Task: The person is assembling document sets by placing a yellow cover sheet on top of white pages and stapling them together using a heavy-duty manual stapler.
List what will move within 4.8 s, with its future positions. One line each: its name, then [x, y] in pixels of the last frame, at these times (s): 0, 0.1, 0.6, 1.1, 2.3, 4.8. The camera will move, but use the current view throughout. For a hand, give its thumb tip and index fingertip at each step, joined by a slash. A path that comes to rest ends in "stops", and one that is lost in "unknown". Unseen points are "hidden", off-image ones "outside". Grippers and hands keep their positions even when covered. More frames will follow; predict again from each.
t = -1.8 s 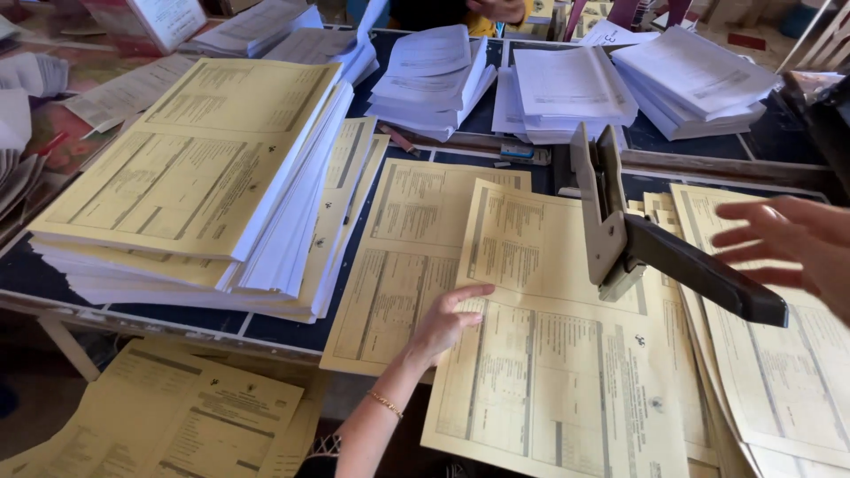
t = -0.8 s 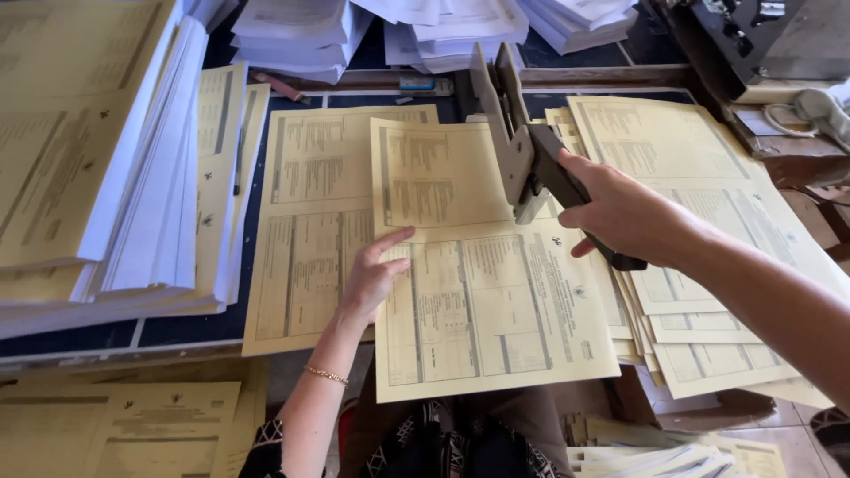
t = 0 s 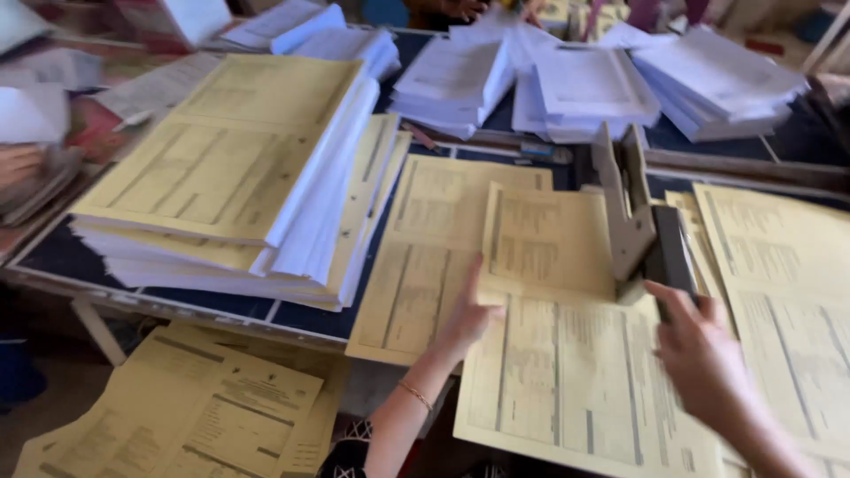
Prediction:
yellow-covered document set: [584, 316] [588, 326] [590, 320] [670, 323] [681, 329] [781, 333]
yellow-covered document set: [432, 252] [432, 252] [432, 252] [432, 252] [432, 252] [470, 307]
left hand: [502, 308]/[480, 253] [505, 318]/[481, 256] [505, 312]/[486, 257] [586, 292]/[560, 255] [584, 302]/[564, 266] [444, 419]/[472, 382]
right hand: [667, 333]/[651, 284] [681, 296]/[658, 274] [698, 362]/[703, 351] [803, 379]/[802, 355] [695, 300]/[689, 240] [624, 367]/[580, 362]

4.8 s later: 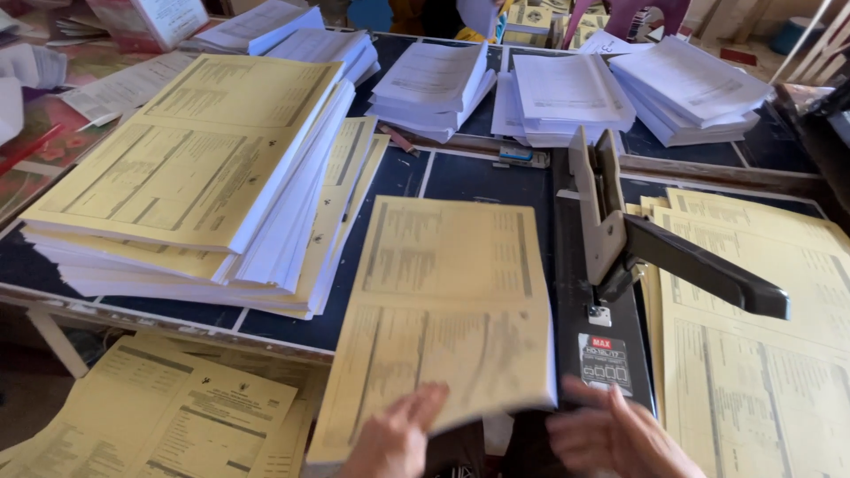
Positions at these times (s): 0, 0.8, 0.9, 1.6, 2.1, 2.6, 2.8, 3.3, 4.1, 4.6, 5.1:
yellow-covered document set: [445, 312] [466, 274] [480, 212] [480, 202] [460, 320] [553, 321] [568, 319] [564, 320] [547, 317] [544, 325] [559, 316]
left hand: [416, 428]/[444, 389] [365, 319]/[338, 293] [359, 285]/[336, 249] [387, 261]/[379, 230] [397, 321]/[399, 311] [495, 314]/[492, 313] [507, 306]/[497, 300] [502, 303]/[506, 268] [491, 306]/[502, 280] [490, 307]/[500, 277] [484, 304]/[458, 251]
right hand: [595, 372]/[553, 367] [560, 317]/[558, 315] [576, 277]/[582, 273] [556, 256]/[563, 241] [580, 356]/[578, 322] [734, 386]/[745, 365] [676, 382]/[684, 351] [670, 382]/[679, 355] [674, 277]/[664, 260] [622, 345]/[644, 292] [685, 320]/[679, 326]

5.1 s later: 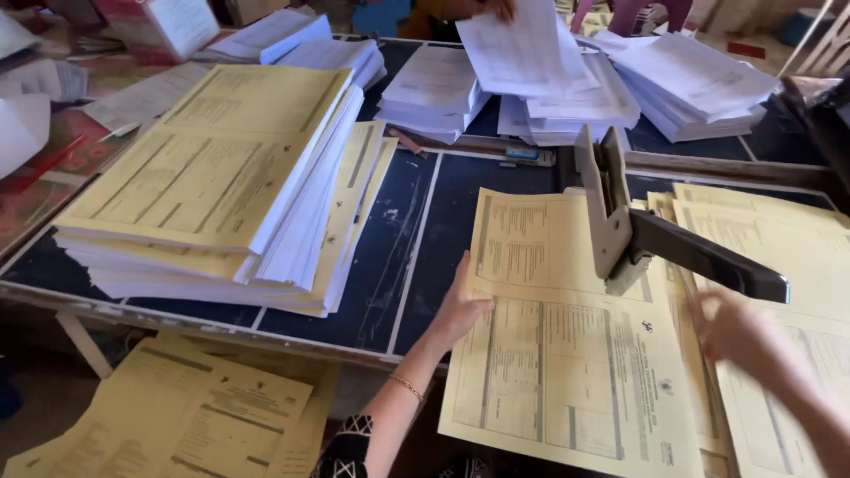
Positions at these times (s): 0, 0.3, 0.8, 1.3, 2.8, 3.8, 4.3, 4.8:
yellow-covered document set: [568, 312] [612, 321] [668, 320] [668, 325] [647, 322] [646, 286] [644, 231] [766, 315]
stack of yellow and white sheets: [212, 146] [212, 146] [212, 146] [212, 146] [212, 146] [252, 129] [215, 140] [239, 123]
left hand: [494, 301]/[468, 250] [521, 301]/[497, 254] [563, 303]/[548, 264] [563, 300]/[550, 264] [556, 297]/[542, 265] [292, 155]/[269, 160] [307, 166]/[266, 166] [263, 151]/[238, 151]
right hand: [694, 312]/[688, 318] [725, 379]/[726, 337] [782, 385]/[768, 364] [798, 321]/[780, 298] [645, 296]/[625, 283] unknown

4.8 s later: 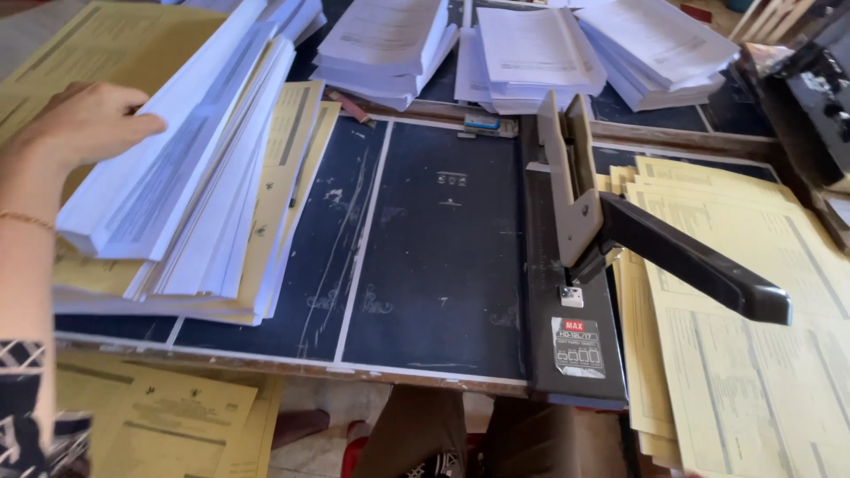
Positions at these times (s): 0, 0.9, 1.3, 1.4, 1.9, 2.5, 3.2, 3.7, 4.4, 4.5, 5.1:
yellow-covered document set: [750, 319] [764, 330] stops
stack of yellow and white sheets: [113, 86] [25, 100] outside outside outside [23, 128] outside outside [192, 199] [302, 237] [396, 239]
left hand: [151, 125]/[112, 126] [199, 161]/[218, 133] [168, 142]/[192, 117] [169, 142]/[195, 117] [8, 171]/outside outside outside [8, 234]/outside [246, 335]/[149, 321] [312, 352]/[262, 335] [367, 386]/[352, 424]
right hand: [565, 454]/[552, 454] [240, 199]/[221, 182] [229, 151]/[218, 136] [228, 147]/[217, 135] [204, 190]/[195, 170] [213, 224]/[194, 220] [197, 238]/[181, 233] [210, 141]/[230, 181] [408, 283]/[414, 273] [445, 311]/[447, 301] [479, 303]/[479, 292]

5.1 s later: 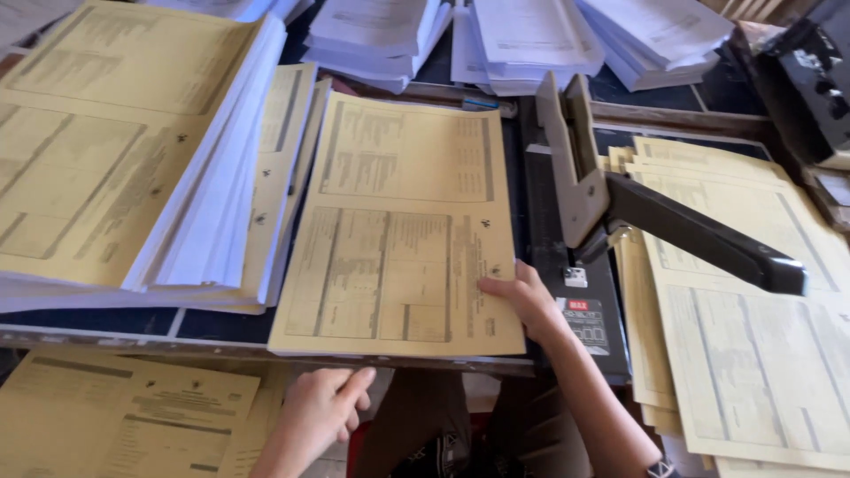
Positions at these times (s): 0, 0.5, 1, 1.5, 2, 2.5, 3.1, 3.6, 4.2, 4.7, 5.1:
yellow-covered document set: hidden hidden [404, 213] [390, 209] [390, 211] [392, 211] [424, 246] [424, 166] [475, 310] [539, 280] [531, 277]
left hand: [373, 363]/[360, 401] [524, 236]/[491, 208] [511, 217]/[494, 214] [484, 189]/[471, 198] [485, 202]/[478, 206] [475, 210]/[476, 208] [313, 233]/[294, 208] [279, 201]/[250, 154] [401, 298]/[385, 276] [464, 256]/[440, 209] [463, 257]/[476, 222]
right hand: [483, 281]/[481, 270] [489, 312]/[508, 281] [498, 242]/[492, 239] [495, 220]/[482, 218] [512, 240]/[511, 216] [500, 203]/[483, 223] [524, 257]/[520, 233] [541, 198]/[544, 161] [583, 353]/[590, 308] [621, 320]/[636, 285] [652, 305]/[657, 284]

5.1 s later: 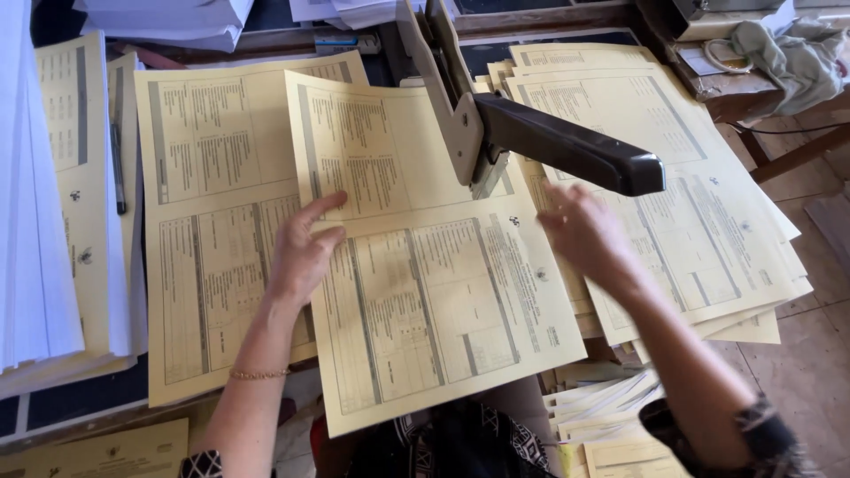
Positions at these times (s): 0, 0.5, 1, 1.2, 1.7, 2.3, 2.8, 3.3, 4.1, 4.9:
yellow-covered document set: [422, 232] [418, 239] [419, 235] [421, 233] [523, 227] [517, 221] [519, 223] [519, 219] [516, 225] [508, 223]
left hand: [344, 234]/[347, 190] [342, 232]/[339, 190] [338, 235]/[296, 165] [341, 233]/[288, 167] [410, 212]/[388, 162] [413, 209]/[398, 166] [413, 211]/[411, 175] [413, 205]/[405, 169] [418, 211]/[411, 173] [422, 208]/[415, 169]
right hand: [546, 223]/[547, 201] [516, 229]/[517, 143] [508, 190]/[503, 119] [558, 185]/[543, 171] [635, 237]/[623, 211] [616, 233]/[611, 215] [613, 229]/[614, 222] [627, 227]/[625, 225] [516, 197]/[508, 138] [513, 209]/[504, 138]

